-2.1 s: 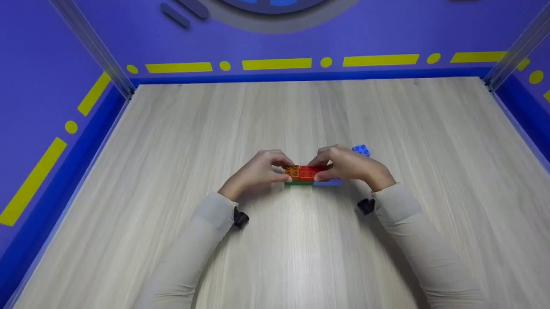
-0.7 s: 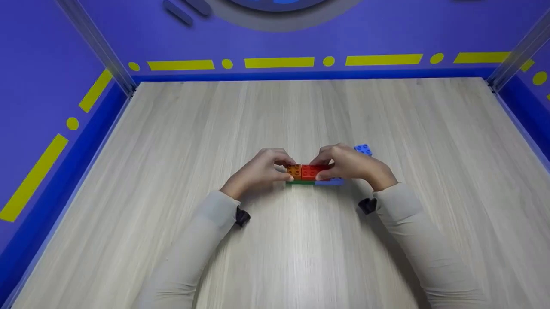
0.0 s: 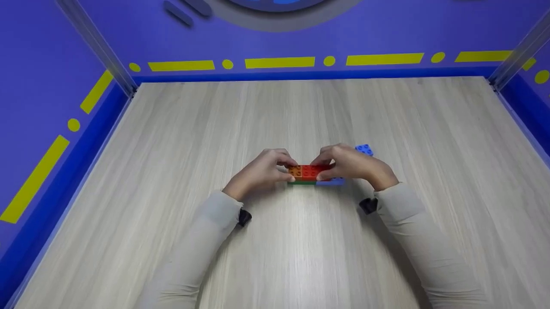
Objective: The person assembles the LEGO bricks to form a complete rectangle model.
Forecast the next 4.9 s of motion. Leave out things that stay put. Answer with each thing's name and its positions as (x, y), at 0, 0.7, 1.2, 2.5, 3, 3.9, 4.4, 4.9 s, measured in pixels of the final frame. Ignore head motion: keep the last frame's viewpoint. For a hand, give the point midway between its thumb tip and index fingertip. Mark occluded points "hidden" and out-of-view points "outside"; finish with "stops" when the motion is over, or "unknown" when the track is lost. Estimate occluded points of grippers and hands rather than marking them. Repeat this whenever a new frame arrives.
small blue square LEGO brick: (364, 149) (364, 149) (364, 149) (364, 149) (363, 153) (363, 156) (362, 159) (357, 161)
right hand: (317, 177) (317, 177) (318, 177) (354, 157) (362, 157) (366, 159) (365, 162) (362, 163)

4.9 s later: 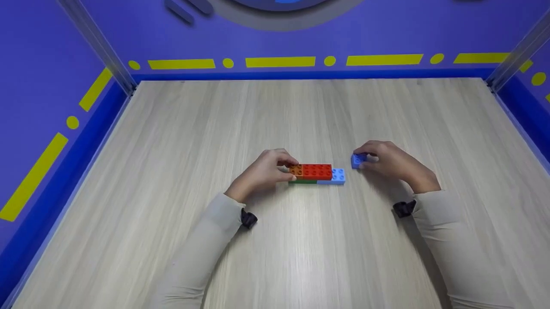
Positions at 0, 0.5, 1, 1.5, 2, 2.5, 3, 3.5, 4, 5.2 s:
small blue square LEGO brick: (358, 160) (354, 161) (349, 163) (344, 167) (342, 169) stops
right hand: (363, 163) (358, 164) (351, 168) (346, 171) (343, 174) (341, 176) stops

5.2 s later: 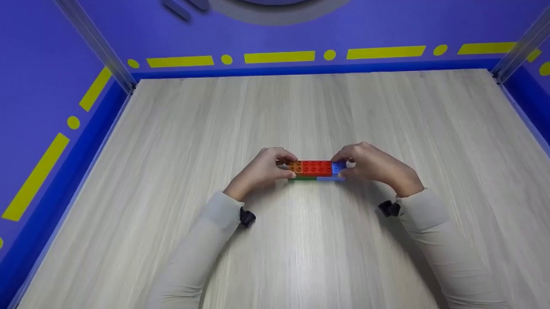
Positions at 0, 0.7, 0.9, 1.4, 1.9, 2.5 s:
multicolored LEGO brick assembly: (316, 171) (316, 170) (317, 169) (318, 160) (319, 152) (317, 148)
small blue square LEGO brick: (339, 168) (339, 168) (339, 166) (340, 157) (340, 148) (338, 144)
left hand: (300, 172) (297, 172) (298, 170) (299, 159) (298, 149) (298, 145)
right hand: (339, 173) (340, 172) (341, 170) (344, 159) (344, 149) (342, 144)

